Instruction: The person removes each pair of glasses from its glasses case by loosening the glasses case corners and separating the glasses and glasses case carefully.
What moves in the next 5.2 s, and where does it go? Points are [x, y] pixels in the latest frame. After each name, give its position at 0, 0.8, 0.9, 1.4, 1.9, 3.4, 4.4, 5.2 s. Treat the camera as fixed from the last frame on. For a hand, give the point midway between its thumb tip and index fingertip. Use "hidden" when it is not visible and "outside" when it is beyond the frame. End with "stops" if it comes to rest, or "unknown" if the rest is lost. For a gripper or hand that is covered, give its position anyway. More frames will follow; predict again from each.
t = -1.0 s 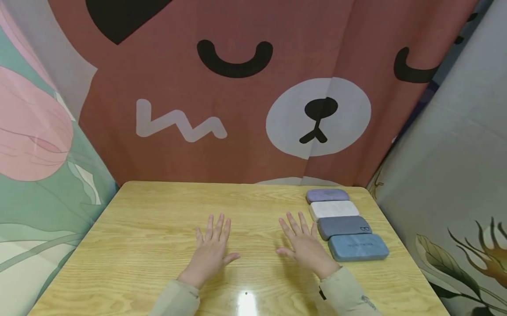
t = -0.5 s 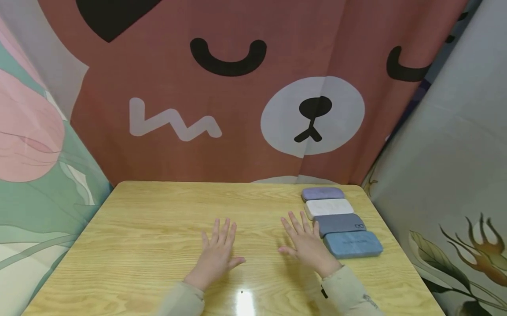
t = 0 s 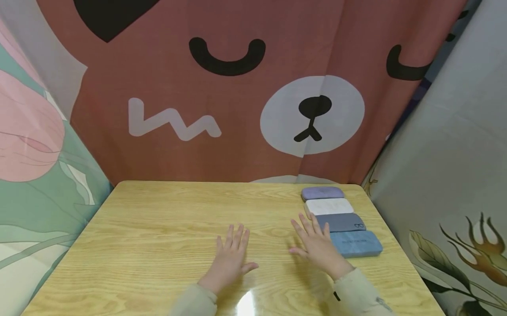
left hand: [255, 249] [275, 255] [277, 255] unknown
right hand: [293, 235] [312, 239] [314, 240] [321, 241] unknown

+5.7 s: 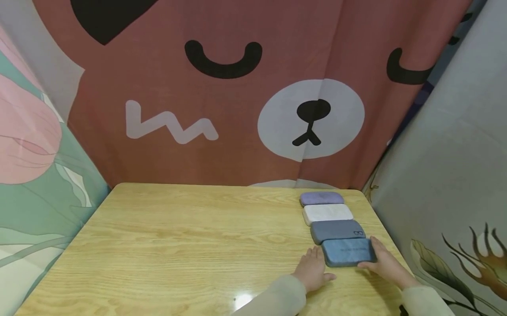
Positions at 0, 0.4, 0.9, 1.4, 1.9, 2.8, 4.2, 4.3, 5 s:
light blue glasses case: [351, 252] [351, 252] [351, 252] [352, 252] [348, 252] [330, 253] [300, 253] [298, 253] [287, 254]
left hand: [331, 263] [333, 262] [332, 259] [330, 256] [328, 258] [310, 255] [281, 256] [280, 255] [269, 254]
right hand: [367, 252] [369, 250] [370, 252] [372, 251] [368, 253] [350, 256] [322, 255] [320, 255] [308, 255]

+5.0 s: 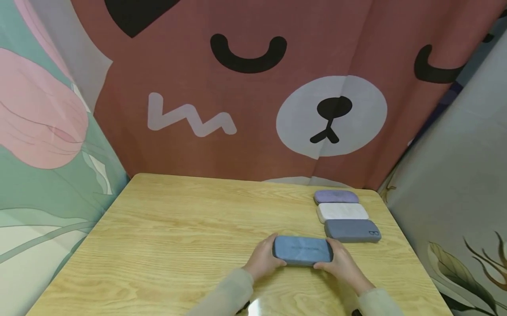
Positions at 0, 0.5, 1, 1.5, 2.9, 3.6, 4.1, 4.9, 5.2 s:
light blue glasses case: [303, 250] [293, 249] [283, 247] [274, 247] [262, 246] stops
left hand: [284, 249] [273, 248] [263, 246] [255, 247] [244, 246] stops
right hand: [323, 253] [313, 251] [302, 249] [293, 248] [281, 248] [280, 248] [279, 248] [279, 244] [280, 243]

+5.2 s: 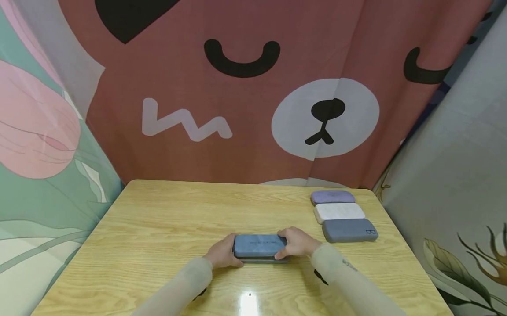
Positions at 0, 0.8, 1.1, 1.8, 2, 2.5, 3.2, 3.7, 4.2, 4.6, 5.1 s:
left hand: [244, 251] [244, 252] [244, 252] [244, 252] [244, 252] [244, 253] [242, 253] [243, 251] [240, 250] [246, 250] [262, 247]
right hand: [278, 246] [278, 241] [277, 237] [283, 233] [287, 235] [287, 239] [285, 251] stops

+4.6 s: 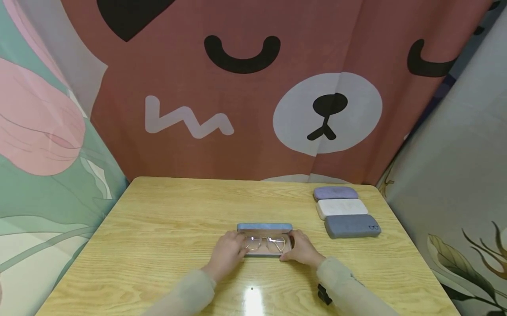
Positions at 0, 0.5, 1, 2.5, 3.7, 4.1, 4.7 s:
left hand: [248, 245] [264, 243] [266, 243] [266, 243] [270, 243] unknown

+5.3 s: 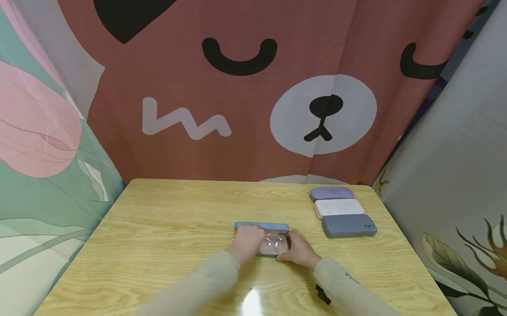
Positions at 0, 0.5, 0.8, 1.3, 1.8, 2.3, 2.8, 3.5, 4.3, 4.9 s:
thin metal-framed glasses: [257, 241] [233, 233] [217, 229] [200, 222] [192, 209] [192, 207] [194, 207] [193, 205] [195, 198] [197, 198]
left hand: [258, 242] [233, 235] [216, 229] [198, 223] [193, 211] [193, 209] [195, 208] [195, 205] [198, 200] [198, 199]

